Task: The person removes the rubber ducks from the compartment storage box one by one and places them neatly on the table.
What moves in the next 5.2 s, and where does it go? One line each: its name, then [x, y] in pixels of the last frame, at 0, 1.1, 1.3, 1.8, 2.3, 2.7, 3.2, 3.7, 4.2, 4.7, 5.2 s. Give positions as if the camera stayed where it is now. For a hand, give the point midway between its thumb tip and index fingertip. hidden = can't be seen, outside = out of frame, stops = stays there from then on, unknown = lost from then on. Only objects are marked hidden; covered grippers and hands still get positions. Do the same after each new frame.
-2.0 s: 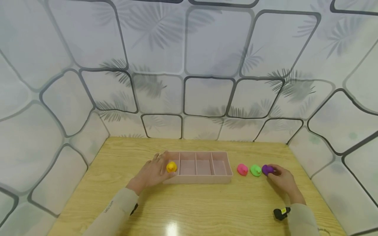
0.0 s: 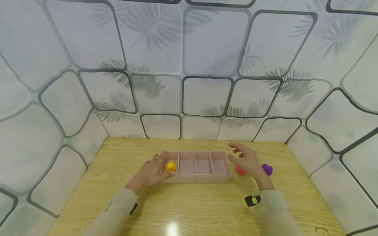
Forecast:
right hand: [228, 150] [197, 152] [193, 152] [185, 155] [177, 158] [171, 161] [169, 164] stops

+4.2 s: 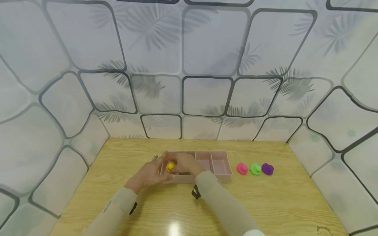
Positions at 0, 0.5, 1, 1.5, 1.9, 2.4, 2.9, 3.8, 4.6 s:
yellow rubber duck: [171, 167] [170, 166] [170, 165] [171, 165] [171, 165] [172, 161] [176, 156] [198, 154] [216, 155]
right hand: [170, 168] [168, 166] [169, 166] [169, 167] [168, 166] [169, 162] [174, 157] [195, 154] [214, 154]

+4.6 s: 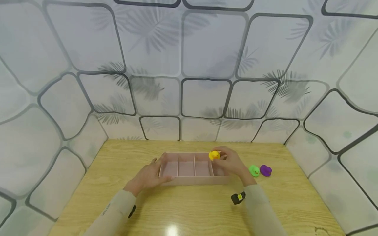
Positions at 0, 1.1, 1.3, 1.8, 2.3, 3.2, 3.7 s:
yellow rubber duck: [214, 156] [238, 157] [243, 157] [255, 158] [267, 159] [277, 166] [277, 169]
right hand: [213, 156] [237, 156] [242, 156] [255, 157] [267, 158] [278, 165] [279, 168]

